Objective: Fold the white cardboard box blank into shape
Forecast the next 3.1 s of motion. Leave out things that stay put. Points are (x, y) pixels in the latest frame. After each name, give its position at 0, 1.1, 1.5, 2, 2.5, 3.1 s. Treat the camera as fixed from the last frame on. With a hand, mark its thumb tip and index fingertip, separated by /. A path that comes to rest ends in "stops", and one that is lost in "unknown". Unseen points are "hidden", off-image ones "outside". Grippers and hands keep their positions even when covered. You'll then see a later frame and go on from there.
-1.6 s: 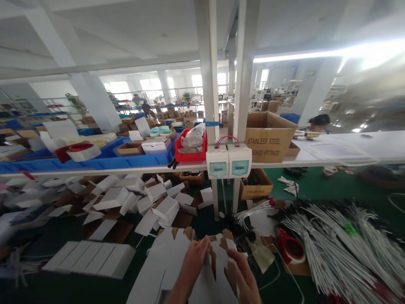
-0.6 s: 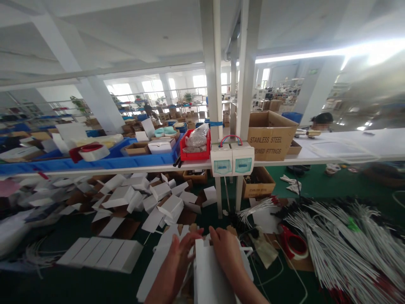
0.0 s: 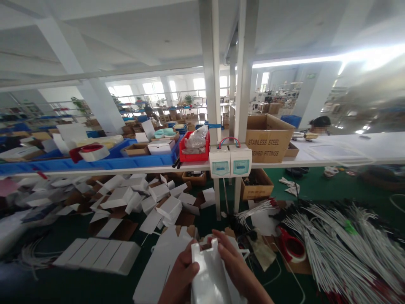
white cardboard box blank: (209, 274) (223, 283) (221, 290) (220, 300) (221, 302) (228, 296)
left hand: (199, 261)/(202, 270) (208, 276)/(212, 286) (204, 278)/(212, 272) (204, 291)/(205, 271) (205, 271)/(213, 291) (213, 278)/(219, 293)
right hand: (219, 245)/(213, 233) (235, 258)/(233, 257) (232, 272)/(227, 267) (232, 279)/(231, 291) (226, 274)/(227, 284) (233, 255)/(227, 265)

